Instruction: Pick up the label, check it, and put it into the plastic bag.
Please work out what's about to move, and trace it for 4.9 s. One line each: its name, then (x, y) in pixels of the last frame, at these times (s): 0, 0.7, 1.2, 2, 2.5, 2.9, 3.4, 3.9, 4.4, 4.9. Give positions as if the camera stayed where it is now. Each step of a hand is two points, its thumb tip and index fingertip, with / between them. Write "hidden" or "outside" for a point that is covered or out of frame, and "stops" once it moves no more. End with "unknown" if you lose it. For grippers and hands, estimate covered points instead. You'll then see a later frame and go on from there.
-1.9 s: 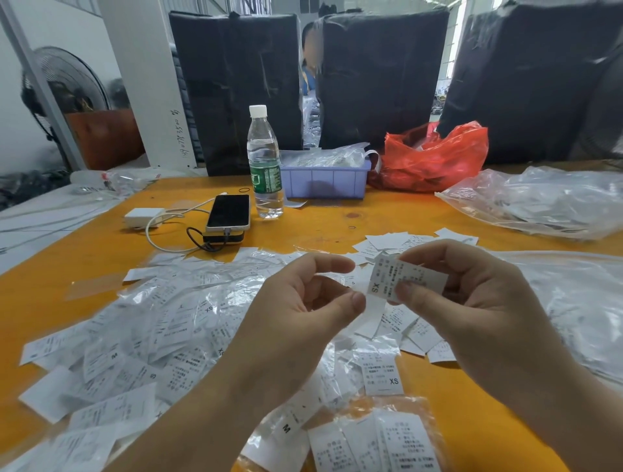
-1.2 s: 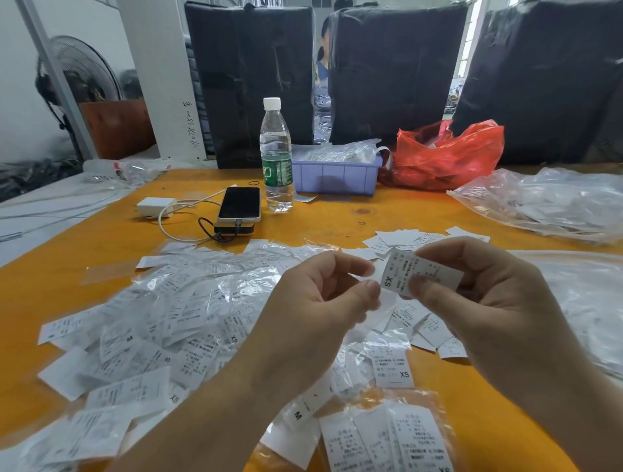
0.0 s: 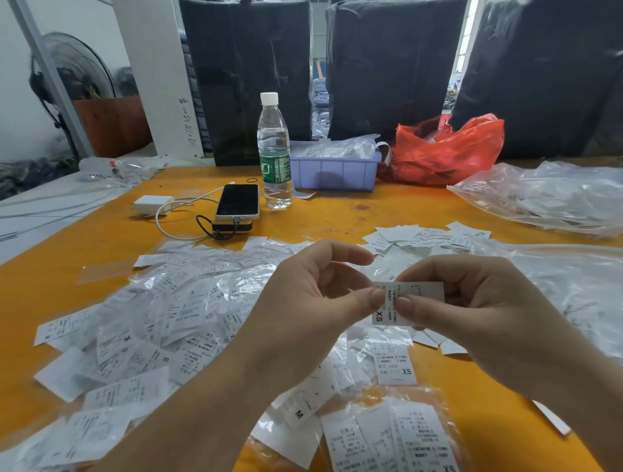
white XS paper label: (407, 302) (411, 302) (418, 274) (416, 280) (414, 286) (404, 299) (411, 292) (415, 280) (420, 273) (413, 286)
small clear plastic bag: (365, 319) (370, 320) (357, 306) (357, 295) (356, 299) (359, 304) stops
left hand: (391, 299)/(382, 265) (393, 299)/(389, 276) (374, 292)/(386, 274) (373, 286)/(377, 272) (369, 272)/(379, 275) (378, 276)/(383, 279) (372, 273)/(373, 267) (384, 288)/(380, 270) (379, 279)/(375, 264) (379, 279)/(376, 271)
right hand: (395, 307)/(385, 296) (404, 305)/(389, 296) (410, 273)/(409, 279) (408, 274)/(405, 281) (402, 283)/(400, 289) (394, 298)/(390, 304) (399, 288)/(393, 292) (405, 279)/(398, 281) (411, 273)/(406, 277) (402, 284)/(397, 289)

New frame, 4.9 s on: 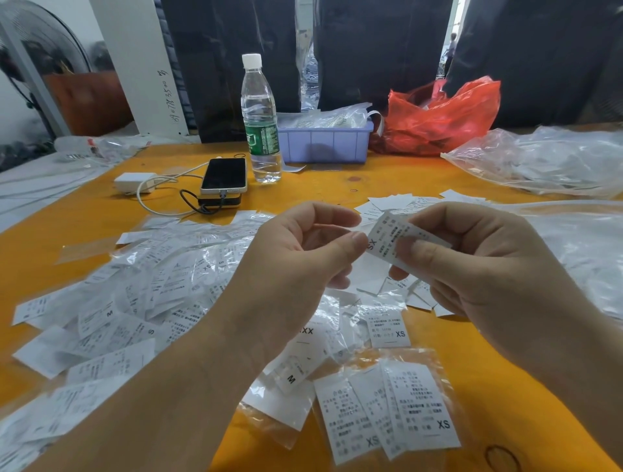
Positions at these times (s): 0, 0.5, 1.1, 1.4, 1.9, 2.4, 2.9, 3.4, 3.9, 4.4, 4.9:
white XS paper label: (406, 243) (390, 271) (415, 224) (412, 238) (422, 231) (423, 228) (420, 238) (416, 242) (412, 239) (402, 257) (396, 272)
small clear plastic bag: (352, 265) (351, 267) (356, 254) (355, 256) (358, 256) (358, 257) (358, 259) (360, 261) (359, 264) (359, 266) (366, 272)
left hand: (370, 237)/(367, 230) (372, 243)/(371, 231) (355, 235)/(361, 220) (355, 234)/(363, 224) (356, 233)/(364, 222) (354, 234)/(372, 230) (349, 236)/(373, 233) (353, 239)/(376, 235) (360, 239)/(370, 231) (361, 234)/(371, 231) (375, 247)/(376, 232)
right hand: (395, 243)/(389, 246) (377, 274)/(365, 276) (408, 224)/(398, 221) (396, 244)/(393, 247) (406, 231)/(403, 237) (409, 229)/(404, 233) (411, 237)/(400, 239) (403, 240)/(393, 246) (398, 242)/(391, 247) (388, 256)/(379, 264) (380, 264)/(373, 274)

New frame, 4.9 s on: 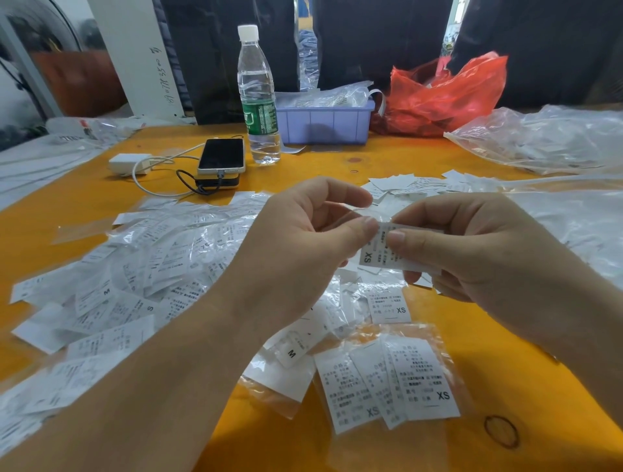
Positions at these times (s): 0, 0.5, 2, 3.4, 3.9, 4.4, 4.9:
white XS paper label: (398, 246) (387, 232) (392, 267) (287, 283) (274, 277) (274, 277) (268, 268)
small clear plastic bag: (368, 247) (368, 240) (391, 265) (287, 283) (274, 277) (274, 277) (268, 268)
left hand: (378, 220)/(378, 204) (382, 228)/(379, 206) (391, 260)/(397, 225) (275, 237)/(295, 204) (238, 247)/(250, 217) (285, 226)/(276, 216) (278, 226)/(281, 233)
right hand: (382, 238)/(375, 247) (395, 239)/(381, 244) (400, 221)/(394, 221) (381, 254)/(371, 246) (345, 315)/(340, 299) (345, 302)/(335, 289) (344, 300)/(334, 288)

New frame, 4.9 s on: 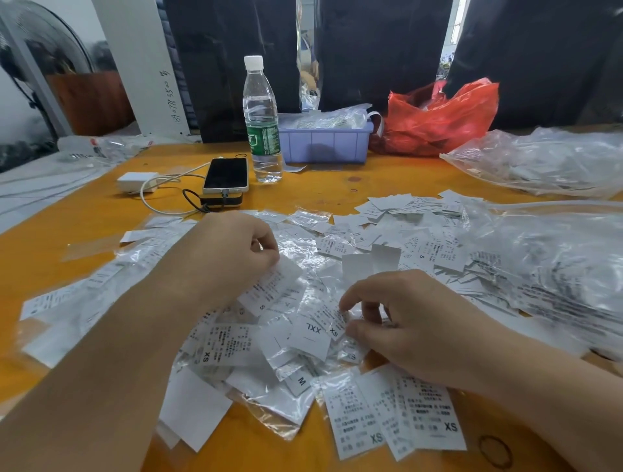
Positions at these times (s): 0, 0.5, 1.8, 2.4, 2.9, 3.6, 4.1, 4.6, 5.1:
white XS paper label: hidden hidden hidden hidden hidden hidden hidden (375, 266) (389, 274)
left hand: (280, 246)/(283, 254) (284, 262)/(281, 253) (257, 246)/(255, 221) (262, 239)/(256, 226) (287, 251)/(305, 249) (294, 250)/(307, 240) (331, 272)/(340, 246) (342, 295)/(352, 264) (362, 301)/(381, 277)
right hand: (342, 319)/(333, 307) (343, 318)/(334, 307) (341, 319)/(331, 308) (341, 320)/(331, 309) (337, 322)/(329, 309) (337, 317)/(326, 310) (376, 285)/(363, 258) (373, 285)/(373, 265) (396, 264)/(393, 275)

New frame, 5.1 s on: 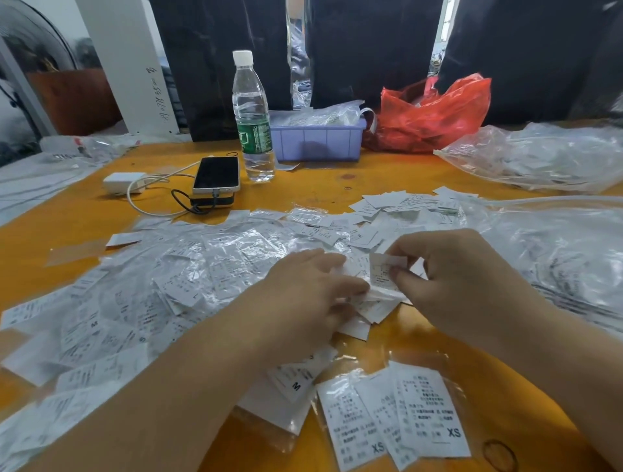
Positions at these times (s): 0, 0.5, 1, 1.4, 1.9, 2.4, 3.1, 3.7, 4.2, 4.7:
white XS paper label: (386, 273) (388, 272) (386, 259) (382, 254) (349, 240) (375, 238) (355, 238) (337, 237) (359, 240) (345, 245)
small clear plastic bag: hidden hidden hidden hidden hidden hidden (360, 264) (376, 261) (385, 291) (375, 298)
left hand: (358, 302)/(378, 277) (333, 293)/(368, 282) (333, 293)/(348, 289) (396, 262)/(379, 279) (349, 237)/(374, 225) (408, 287)/(413, 278) (359, 196)/(385, 252) (371, 264)/(369, 223) (402, 258)/(389, 224) (374, 260)/(378, 232)
right hand: (392, 263)/(390, 275) (394, 266)/(385, 274) (391, 256)/(383, 256) (386, 259)/(385, 265) (435, 192)/(368, 212) (418, 194)/(343, 228) (377, 276)/(382, 276) (391, 257)/(402, 259) (369, 282)/(376, 248) (372, 283)/(365, 238)

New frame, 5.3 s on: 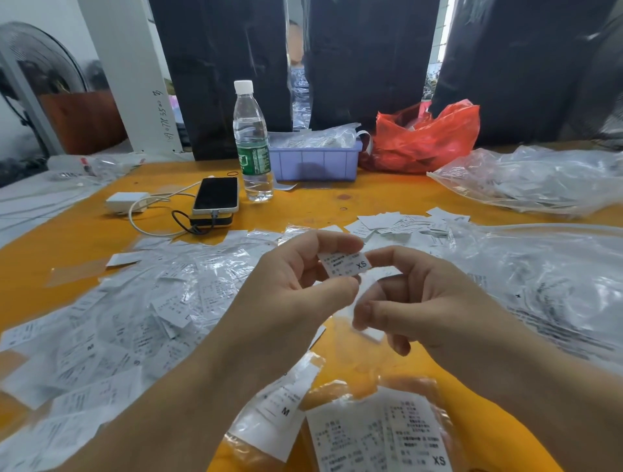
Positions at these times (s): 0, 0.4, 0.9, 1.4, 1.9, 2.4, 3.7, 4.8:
white XS paper label: (344, 264) (346, 277) (338, 256) (344, 270) (369, 242) (405, 221) (371, 245) (362, 254)
small clear plastic bag: (360, 339) (370, 344) (372, 341) (376, 349) (377, 327) (352, 285) (357, 306) (353, 307)
left hand: (359, 295)/(370, 246) (364, 303)/(381, 263) (371, 300)/(366, 235) (363, 306)/(377, 277) (379, 289)/(345, 233) (355, 275)/(355, 295) (373, 284)/(365, 302) (362, 278)/(366, 300)
right hand: (350, 317)/(347, 266) (356, 287)/(344, 279) (365, 284)/(369, 291) (366, 291)/(355, 287) (375, 266)/(382, 274) (398, 244)/(397, 249) (385, 257)/(392, 265) (369, 289)/(387, 282)

